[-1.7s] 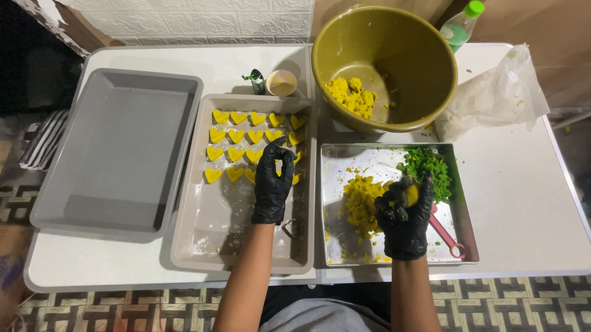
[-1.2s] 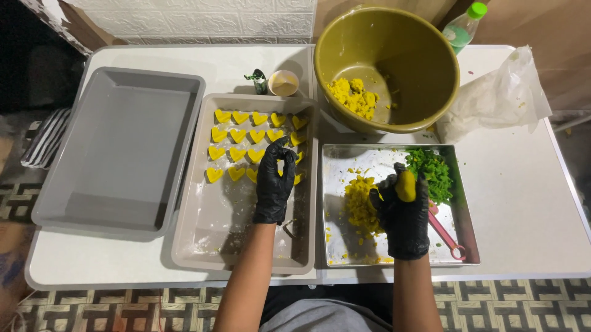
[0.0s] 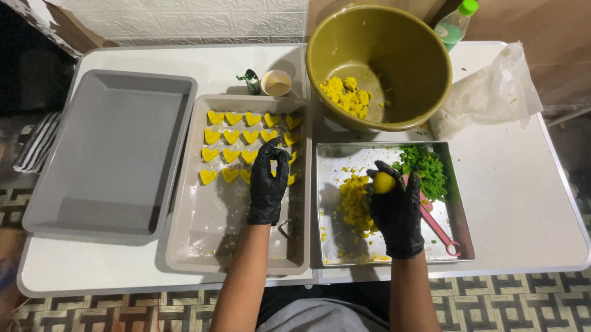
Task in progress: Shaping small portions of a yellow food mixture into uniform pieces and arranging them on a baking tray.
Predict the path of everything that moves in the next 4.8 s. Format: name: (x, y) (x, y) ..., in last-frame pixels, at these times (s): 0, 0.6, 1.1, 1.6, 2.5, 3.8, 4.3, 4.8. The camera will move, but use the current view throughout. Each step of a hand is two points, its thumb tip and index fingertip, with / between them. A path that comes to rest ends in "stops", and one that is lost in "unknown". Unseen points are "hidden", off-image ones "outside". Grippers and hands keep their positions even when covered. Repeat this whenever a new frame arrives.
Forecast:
yellow dough portion: (383, 183) (407, 187) (399, 172) (417, 169) (399, 175) (412, 183) (381, 184) (385, 187)
metal heart-shaped cutter: (283, 228) (283, 228) (283, 228) (283, 228) (283, 228) (281, 234) (345, 192) (373, 184)
left hand: (284, 154)/(282, 142) (286, 155)/(282, 142) (404, 250)/(394, 235) (424, 259)/(412, 250) (314, 163)/(308, 156) (291, 238)/(294, 215) (357, 202)/(354, 171) (385, 199)/(387, 167)
right hand: (415, 172)/(382, 166) (418, 179)/(400, 170) (423, 165)/(418, 152) (394, 167)/(405, 148) (392, 171)/(394, 160) (437, 176)/(411, 167) (414, 176)/(381, 170) (408, 173)/(385, 173)

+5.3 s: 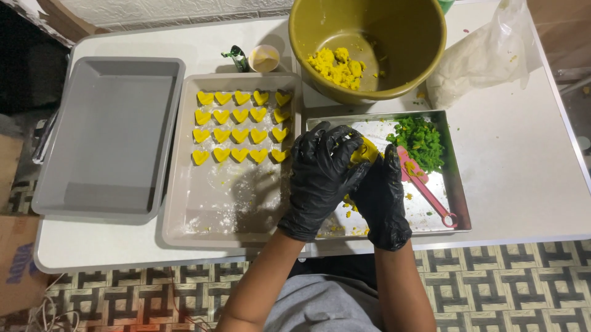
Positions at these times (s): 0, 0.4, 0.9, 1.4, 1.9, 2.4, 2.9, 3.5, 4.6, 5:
yellow dough portion: (365, 151) (366, 151) (371, 155) (371, 158) (373, 158) (374, 157) (369, 157) (350, 151) (332, 151) (328, 147)
metal heart-shaped cutter: (357, 151) (358, 151) (364, 156) (365, 158) (368, 158) (369, 158) (363, 159) (344, 151) (329, 150) (328, 146)
left hand: (365, 161)/(361, 135) (367, 161)/(363, 139) (368, 166)/(368, 145) (365, 169)/(366, 149) (365, 169)/(367, 151) (366, 166)/(369, 150) (361, 165)/(364, 148) (341, 157)/(347, 139) (338, 161)/(328, 139) (334, 155)/(322, 136)
right hand: (389, 143)/(362, 139) (375, 145)/(351, 140) (410, 148)/(373, 143) (416, 154)/(374, 141) (417, 148)/(372, 139) (416, 143)/(373, 141) (410, 140)/(366, 139) (348, 172)/(343, 158) (374, 139)/(361, 130) (340, 176)/(345, 153)

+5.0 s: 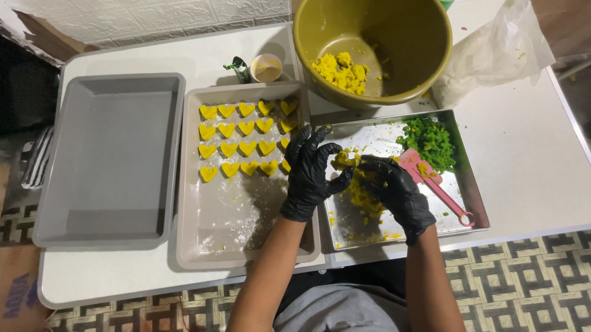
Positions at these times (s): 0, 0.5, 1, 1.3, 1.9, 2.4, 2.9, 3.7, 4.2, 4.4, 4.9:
yellow dough portion: (346, 160) (351, 167) (352, 167) (352, 164) (358, 163) (361, 164) (358, 163) (363, 168) (365, 167) stops
metal heart-shaped cutter: (348, 160) (351, 167) (351, 167) (352, 164) (358, 164) (361, 165) (358, 164) (363, 169) stops
left hand: (353, 167)/(339, 148) (359, 174)/(348, 154) (359, 181)/(351, 153) (354, 175)/(343, 150) (360, 174)/(350, 149) (359, 175)/(354, 151) (357, 172)/(353, 151) (353, 170)/(359, 155) (354, 169)/(359, 154) (359, 173)/(360, 154) (363, 179)/(362, 156)
right hand: (358, 186)/(361, 163) (353, 172)/(349, 142) (359, 158)/(349, 149) (364, 168)/(363, 148) (370, 162)/(375, 151) (378, 160)/(382, 145) (357, 171)/(366, 161) (363, 171)/(368, 154) (357, 172)/(363, 156) (354, 170)/(359, 160) (361, 169)/(364, 160)

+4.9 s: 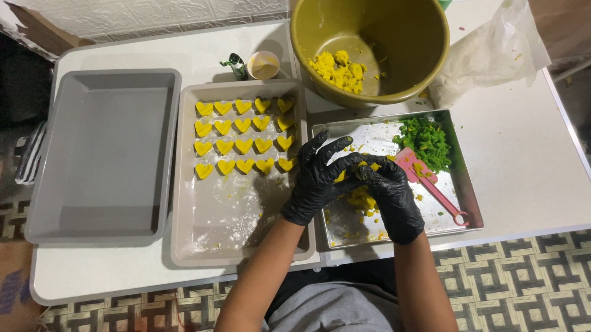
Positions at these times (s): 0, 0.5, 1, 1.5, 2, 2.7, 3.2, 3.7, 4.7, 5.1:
yellow dough portion: (366, 167) (372, 167) (362, 169) (360, 167) (352, 159) (356, 159) (359, 165) (355, 159) (359, 165) (357, 165)
metal heart-shaped cutter: (364, 168) (363, 169) (362, 170) (360, 168) (352, 160) (356, 160) (359, 166) (356, 160) (359, 166) (357, 166)
left hand: (361, 178)/(360, 155) (363, 179)/(359, 154) (359, 178)/(356, 154) (357, 176)/(353, 153) (354, 169)/(343, 146) (355, 170)/(346, 147) (360, 177)/(355, 154) (354, 171)/(346, 147) (357, 176)/(353, 152) (353, 173)/(352, 149)
right hand: (359, 168)/(362, 159) (357, 165)/(359, 160) (356, 168)/(358, 153) (378, 159)/(374, 155) (359, 176)/(366, 158) (375, 159)/(380, 153) (345, 168)/(360, 149) (373, 161)/(377, 152) (380, 149)/(348, 152) (377, 151)/(352, 155)

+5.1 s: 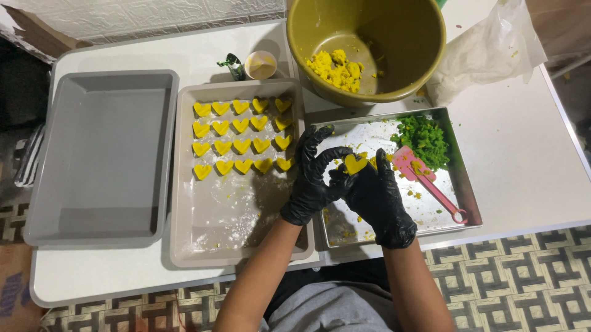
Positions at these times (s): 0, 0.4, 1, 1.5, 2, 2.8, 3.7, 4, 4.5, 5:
yellow dough portion: (355, 164) (338, 150) (353, 160) (352, 159) (355, 163) (361, 161) (362, 166) (361, 166) (355, 166) (361, 167)
metal heart-shaped cutter: (355, 165) (338, 150) (353, 160) (352, 160) (355, 164) (360, 162) (362, 167) (361, 167) (355, 167) (361, 168)
left hand: (350, 172)/(349, 149) (342, 160)/(329, 139) (352, 170)/(346, 145) (354, 171)/(346, 147) (354, 174)/(346, 149) (357, 182)/(350, 146) (356, 179)/(354, 154) stops
right hand: (374, 150)/(349, 154) (369, 168)/(369, 151) (343, 178)/(358, 147) (347, 169)/(355, 146) (364, 165)/(367, 149) (358, 162)/(361, 151) (349, 166)/(353, 155) (345, 168)/(350, 154) (355, 163)/(357, 156) (359, 162)/(353, 155)

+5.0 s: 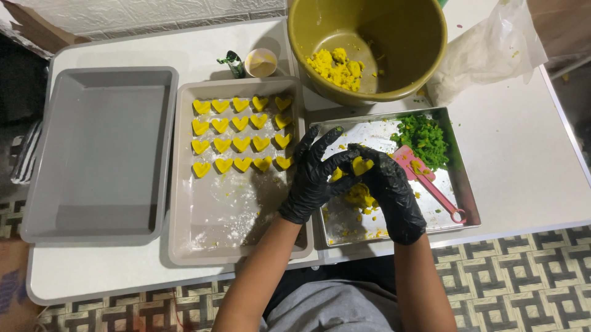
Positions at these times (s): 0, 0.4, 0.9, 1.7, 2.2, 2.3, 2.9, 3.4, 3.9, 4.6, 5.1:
yellow dough portion: (362, 166) (363, 168) (363, 168) (361, 168) (357, 163) (356, 162) (352, 162) (344, 156) (349, 162) stops
metal heart-shaped cutter: (362, 167) (363, 168) (363, 168) (361, 168) (357, 164) (356, 163) (353, 162) (345, 157) (349, 163) stops
left hand: (356, 174)/(355, 152) (357, 177)/(356, 152) (358, 177)/(357, 153) (358, 176)/(355, 151) (355, 171)/(349, 146) (355, 171)/(349, 145) (353, 172)/(345, 147) (351, 167)/(335, 142) (353, 174)/(341, 149) stops
right hand: (360, 161)/(354, 154) (338, 177)/(345, 153) (360, 163)/(360, 159) (351, 158)/(348, 147) (371, 145)/(350, 145) (376, 146)/(354, 147) (378, 149)/(351, 149) (363, 174)/(370, 160) (344, 171)/(360, 151) (364, 163)/(370, 157) (367, 176)/(374, 165)

